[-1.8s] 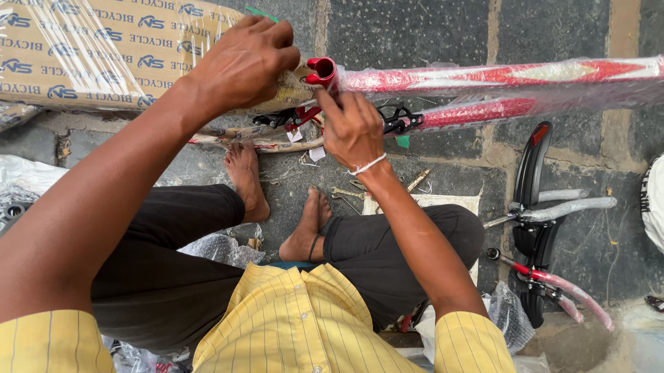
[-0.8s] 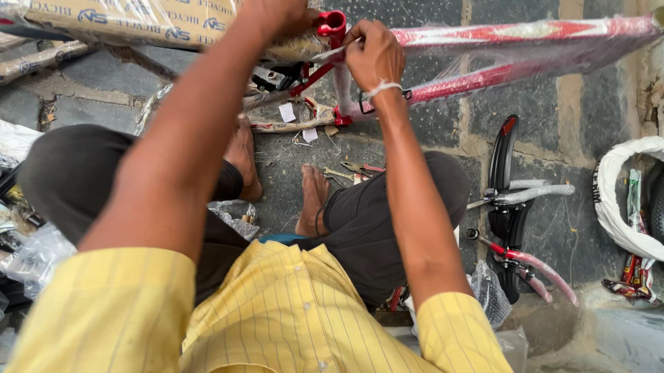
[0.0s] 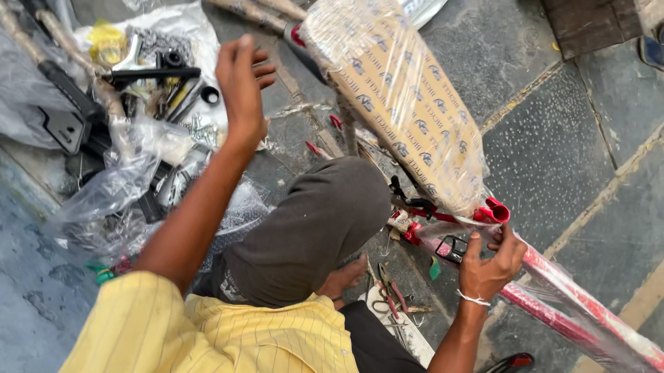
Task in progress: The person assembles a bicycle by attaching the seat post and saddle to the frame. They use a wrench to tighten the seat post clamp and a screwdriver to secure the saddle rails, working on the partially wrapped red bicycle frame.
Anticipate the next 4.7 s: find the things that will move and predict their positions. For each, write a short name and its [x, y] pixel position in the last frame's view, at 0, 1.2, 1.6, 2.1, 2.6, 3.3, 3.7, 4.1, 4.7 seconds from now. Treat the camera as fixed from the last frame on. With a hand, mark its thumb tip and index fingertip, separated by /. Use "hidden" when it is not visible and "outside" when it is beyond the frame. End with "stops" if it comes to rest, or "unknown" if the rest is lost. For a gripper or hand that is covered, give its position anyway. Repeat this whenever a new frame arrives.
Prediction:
silver clamp bolt: hidden hidden hidden hidden hidden hidden hidden [219, 86] [427, 245]
left hand: [244, 39]/[259, 48] [326, 27]/[367, 48] [336, 42]/[362, 57] [344, 52]/[362, 51] [258, 65]/[259, 62] [232, 147]/[226, 156] [207, 135]/[215, 131] [216, 95]/[214, 91] [455, 274]/[489, 234]
right hand: [476, 236]/[503, 222] [485, 219]/[506, 210] [482, 218]/[502, 207] [482, 216]/[502, 212] [483, 228]/[504, 215] [468, 230]/[491, 226] [463, 228]/[482, 225] [471, 253]/[481, 244] [443, 254]/[427, 239]

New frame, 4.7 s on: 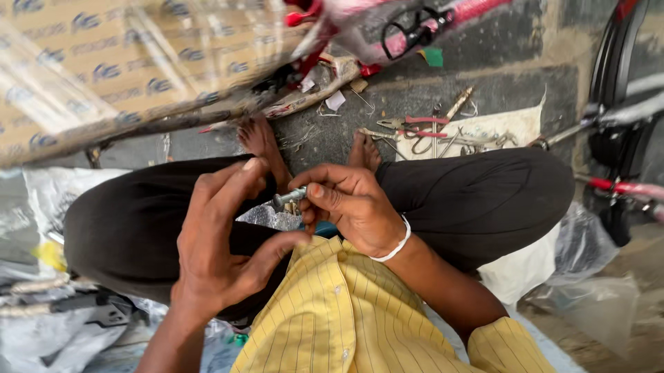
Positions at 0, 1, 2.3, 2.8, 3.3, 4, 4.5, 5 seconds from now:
silver clamp bolt: [292, 196] [345, 174] [324, 137] [283, 46] [293, 6] outside outside [315, 28]
small silver nut: [303, 192] [348, 174] [341, 148] [313, 82] outside outside outside outside
left hand: [298, 229]/[261, 171] [335, 178]/[339, 168] [317, 136]/[305, 114] [266, 42]/[267, 4] outside outside outside [307, 10]/[323, 9]
right hand: [314, 187]/[293, 185] [358, 168]/[339, 165] [334, 156]/[339, 139] [302, 78]/[316, 61] outside outside stops

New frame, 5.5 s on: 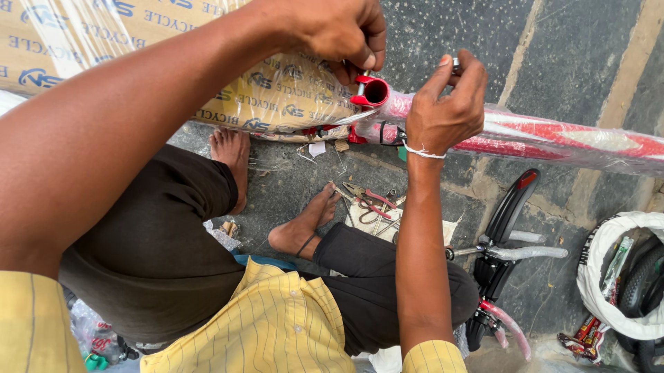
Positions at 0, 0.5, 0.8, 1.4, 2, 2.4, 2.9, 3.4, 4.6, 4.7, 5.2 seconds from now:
small silver nut: [455, 64] [453, 59] [454, 93] [356, 109] [361, 106] [361, 105] [359, 106] [364, 105] [387, 110] [384, 111] [357, 124]
left hand: [371, 65]/[371, 67] [360, 68]/[376, 56] [347, 68]/[376, 59] [341, 67]/[373, 62] [350, 67]/[377, 64] [362, 63]/[379, 60] [361, 60]/[380, 60] [353, 61]/[361, 61] [364, 122]/[365, 120] [364, 125]/[365, 123] [365, 89]/[366, 88]
right hand: [450, 61]/[461, 55] [447, 59]/[459, 54] [443, 90]/[460, 79] [349, 108]/[361, 109] [354, 103]/[359, 109] [352, 99]/[358, 112] [373, 119]/[366, 112] [354, 119]/[360, 113] [390, 104]/[367, 109] [396, 106]/[371, 114] [376, 196]/[382, 194]

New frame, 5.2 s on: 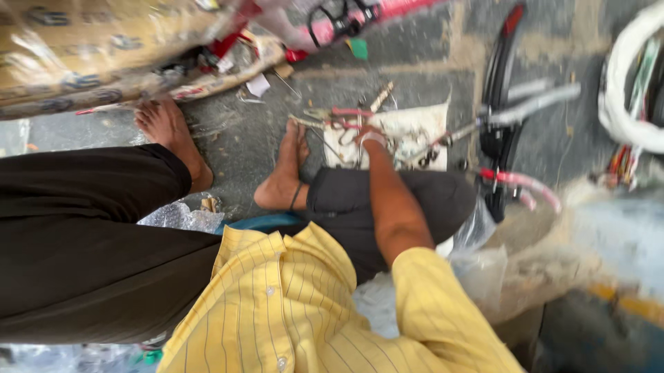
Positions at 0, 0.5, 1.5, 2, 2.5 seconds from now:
small silver nut: [233, 55] [204, 82] [204, 82] [204, 82] hidden
steel socket wrench: [388, 152] [394, 146] [341, 139] [357, 145] [277, 137]
left hand: [269, 18]/[270, 16] outside outside outside outside
right hand: [356, 134]/[363, 129] [400, 159]/[396, 149] [342, 162]/[340, 150] [329, 161]/[331, 201] [159, 265]/[178, 232]

